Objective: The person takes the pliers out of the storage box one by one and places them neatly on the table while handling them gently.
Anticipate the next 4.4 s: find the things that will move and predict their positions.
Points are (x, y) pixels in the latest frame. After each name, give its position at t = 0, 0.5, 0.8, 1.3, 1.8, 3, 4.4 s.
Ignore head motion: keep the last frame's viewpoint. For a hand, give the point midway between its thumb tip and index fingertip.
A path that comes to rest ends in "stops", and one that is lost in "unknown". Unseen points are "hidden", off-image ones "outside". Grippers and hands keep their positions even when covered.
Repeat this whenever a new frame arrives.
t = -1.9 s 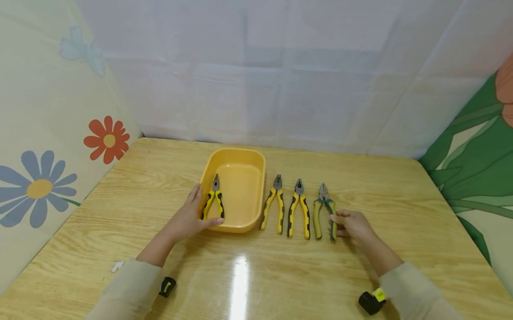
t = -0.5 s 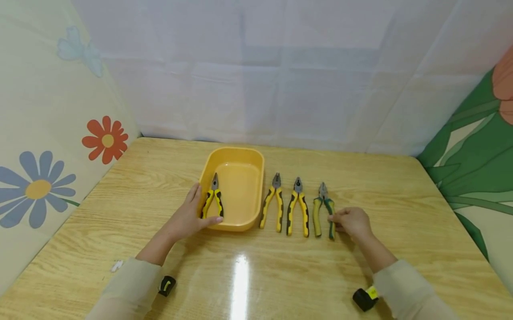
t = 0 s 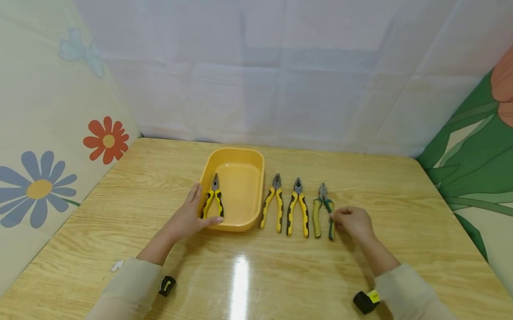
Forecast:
right hand: (337, 215) (319, 207) (299, 204) (278, 198) (259, 199) (237, 200) (222, 203)

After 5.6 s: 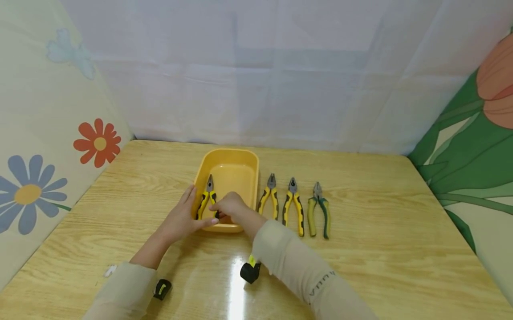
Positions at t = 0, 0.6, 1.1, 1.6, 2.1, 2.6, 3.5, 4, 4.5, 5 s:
yellow and black long-nose pliers: (209, 194) (210, 195) (210, 194) (211, 195) (209, 191) (213, 183) (219, 177) (224, 177) (233, 176) (238, 177)
right hand: (213, 211) (212, 211) (212, 216) (212, 215) (213, 214) (217, 205) (224, 198) (231, 197) (242, 195) (246, 197)

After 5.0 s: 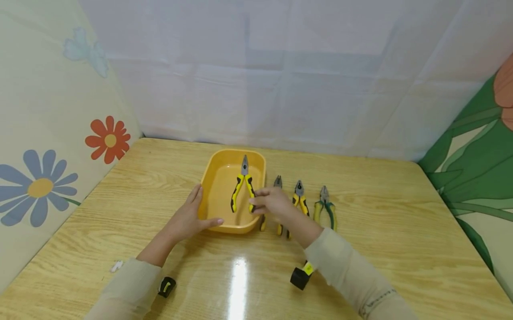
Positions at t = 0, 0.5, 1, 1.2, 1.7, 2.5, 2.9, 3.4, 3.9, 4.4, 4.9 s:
yellow and black long-nose pliers: (244, 178) (251, 179) (257, 179) (262, 180) (270, 182) (281, 186) (289, 189) (297, 190) (307, 192) (317, 194) (325, 197)
right hand: (252, 198) (260, 199) (266, 201) (272, 202) (282, 203) (294, 207) (302, 209) (309, 210) (320, 213) (327, 218) (336, 220)

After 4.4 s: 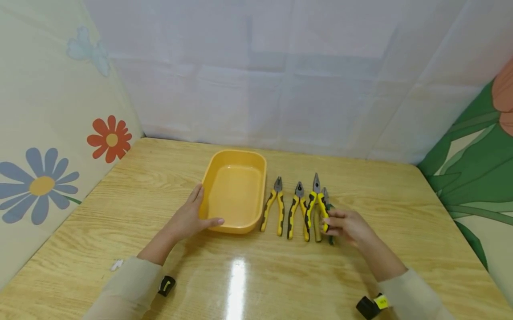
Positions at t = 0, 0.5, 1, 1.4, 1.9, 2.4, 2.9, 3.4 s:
yellow and black long-nose pliers: (317, 195) (325, 198) (335, 203) (339, 207) (345, 210) (349, 214) stops
right hand: (327, 219) (335, 221) (343, 229) (348, 232) (356, 235) (359, 238) (364, 239) (365, 241)

